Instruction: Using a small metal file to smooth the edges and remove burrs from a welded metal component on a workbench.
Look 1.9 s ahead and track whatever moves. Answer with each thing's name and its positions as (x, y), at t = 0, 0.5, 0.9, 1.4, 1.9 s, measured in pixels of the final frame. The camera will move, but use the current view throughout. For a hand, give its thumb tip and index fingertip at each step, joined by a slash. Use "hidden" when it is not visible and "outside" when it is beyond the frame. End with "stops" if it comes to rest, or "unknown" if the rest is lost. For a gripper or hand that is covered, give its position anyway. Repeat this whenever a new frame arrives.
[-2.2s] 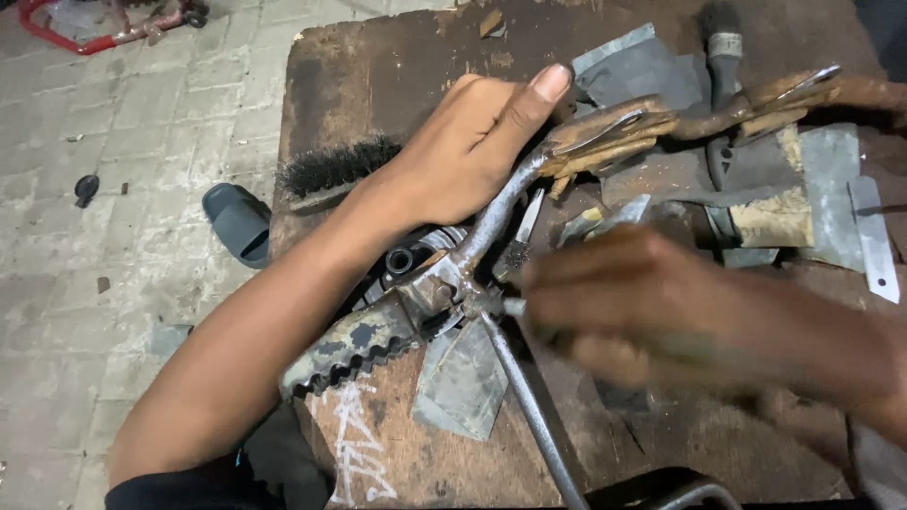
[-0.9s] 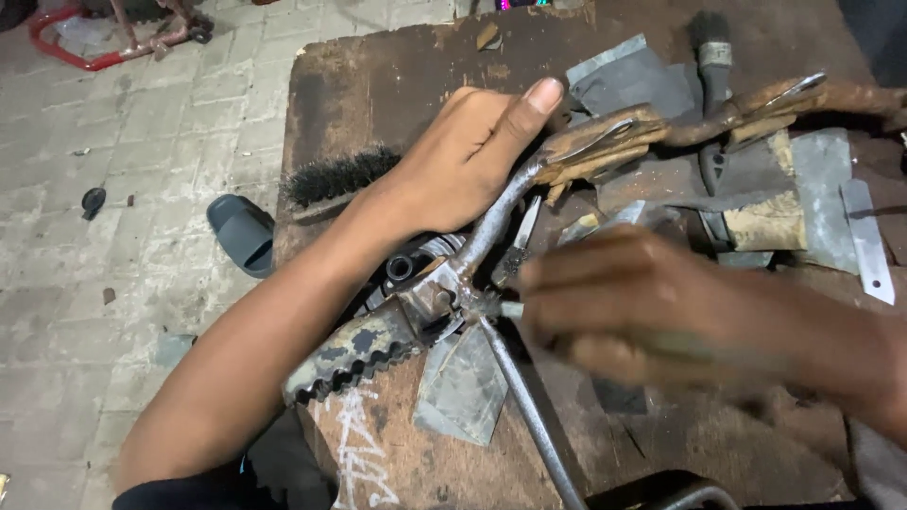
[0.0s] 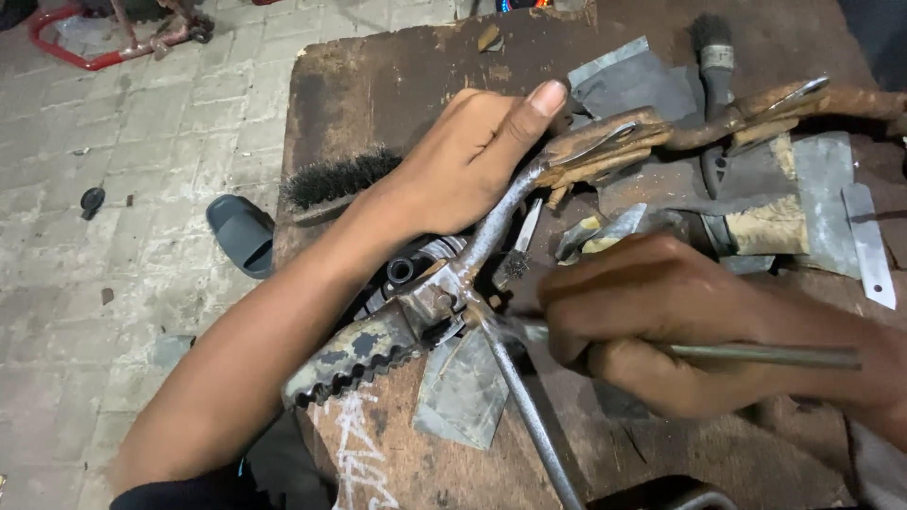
small wire brush with thin metal handle: (675, 348) (631, 323) (631, 332) (623, 348) (617, 362)
left hand: (549, 101)/(486, 159) (551, 100)/(488, 157) (555, 99)/(491, 157) (561, 89)/(533, 141) outside
right hand: (586, 343)/(595, 379) (559, 312)/(536, 338) (555, 321)/(548, 340) (564, 357)/(510, 342) (551, 354)/(597, 373)

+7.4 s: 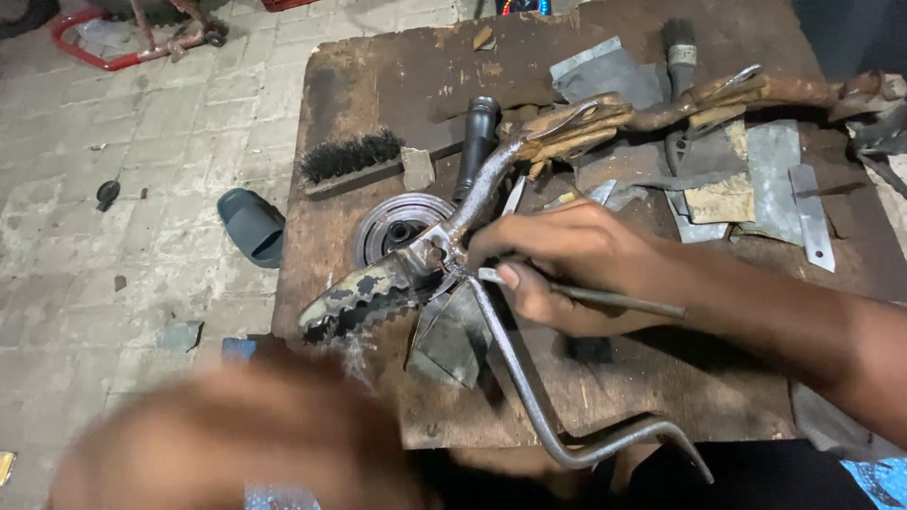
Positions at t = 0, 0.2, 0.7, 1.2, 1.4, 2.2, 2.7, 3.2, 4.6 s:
small wire brush with thin metal handle: (564, 290) (570, 294) (603, 255) (571, 300) (579, 298) (610, 287) (601, 243) (594, 248) (591, 272)
left hand: (303, 408)/(349, 367) (487, 95)/(494, 99) (537, 156)/(519, 126) (528, 153)/(514, 127) (530, 155)/(512, 120) (528, 128)/(513, 134) stops
right hand: (507, 278)/(475, 268) (502, 293)/(492, 266) (513, 252)/(515, 248) (500, 255)/(502, 275) (498, 283)/(509, 286) (516, 262)/(513, 262) (516, 229)/(512, 248) (517, 232)/(509, 249) (518, 257)/(512, 248)

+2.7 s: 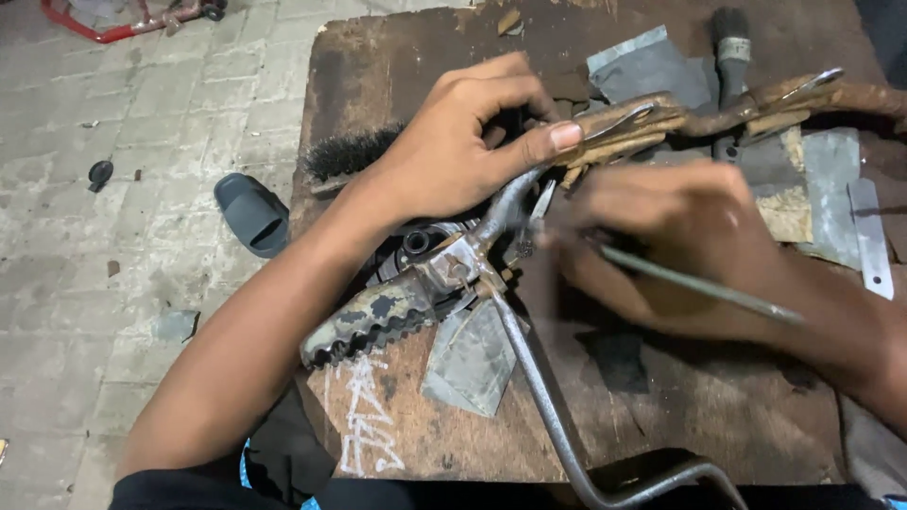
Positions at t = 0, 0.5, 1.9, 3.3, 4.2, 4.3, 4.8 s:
small wire brush with thin metal handle: (655, 272) (647, 278) (640, 304) (635, 302) (629, 285) (618, 305) (632, 277)
right hand: (554, 251)/(547, 270) (556, 255)/(544, 273) (554, 281)/(547, 271) (549, 263)/(556, 272) (549, 251)/(554, 266) (539, 271)/(547, 282) (547, 252)/(551, 269)

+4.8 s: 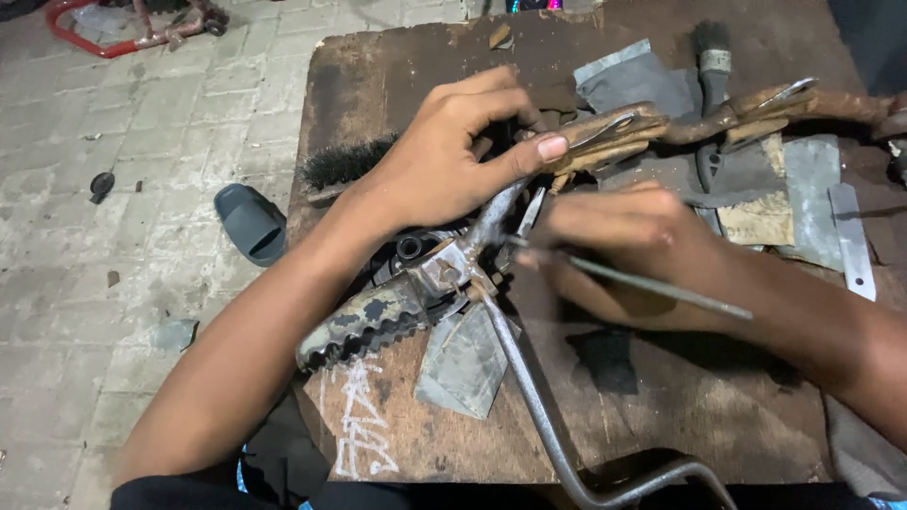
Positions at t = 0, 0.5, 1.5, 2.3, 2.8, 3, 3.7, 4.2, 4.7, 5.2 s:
small wire brush with thin metal handle: (618, 276) (603, 323) (609, 306) (623, 277) (643, 276) (603, 295) (606, 295) (624, 287) (636, 286) (663, 283)
right hand: (536, 253)/(541, 269) (530, 292)/(530, 304) (538, 280)/(531, 292) (531, 276)/(535, 283) (537, 270)/(554, 279) (538, 288)/(546, 299) (529, 282)/(551, 299) (533, 279)/(544, 297) (531, 279)/(542, 290) (544, 280)/(562, 292)

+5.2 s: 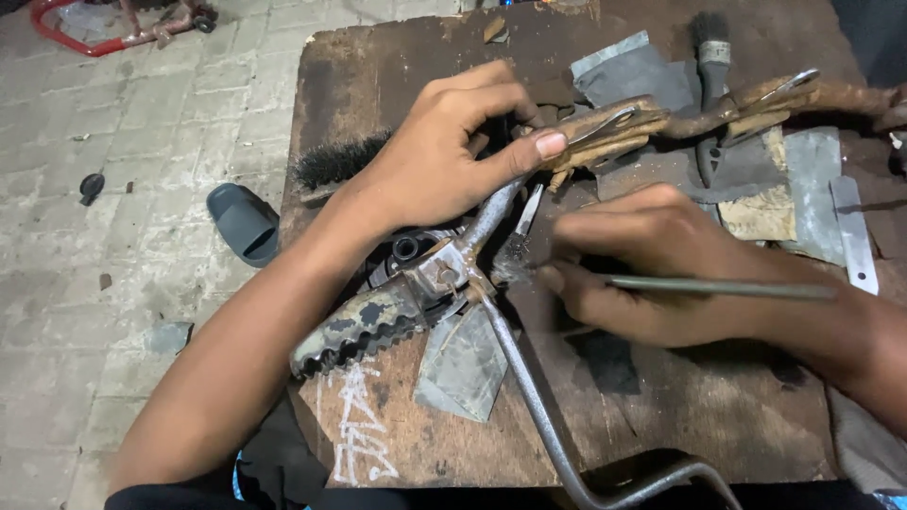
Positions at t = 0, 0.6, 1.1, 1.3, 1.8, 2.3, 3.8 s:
small wire brush with thin metal handle: (666, 285) (637, 301) (619, 318) (611, 301) (628, 285) (626, 308) (638, 287)
right hand: (544, 284)/(562, 295) (533, 309)/(556, 323) (533, 311)/(534, 312) (532, 315)/(542, 317) (547, 268)/(544, 286) (531, 302)/(532, 310) (540, 290)/(551, 298)

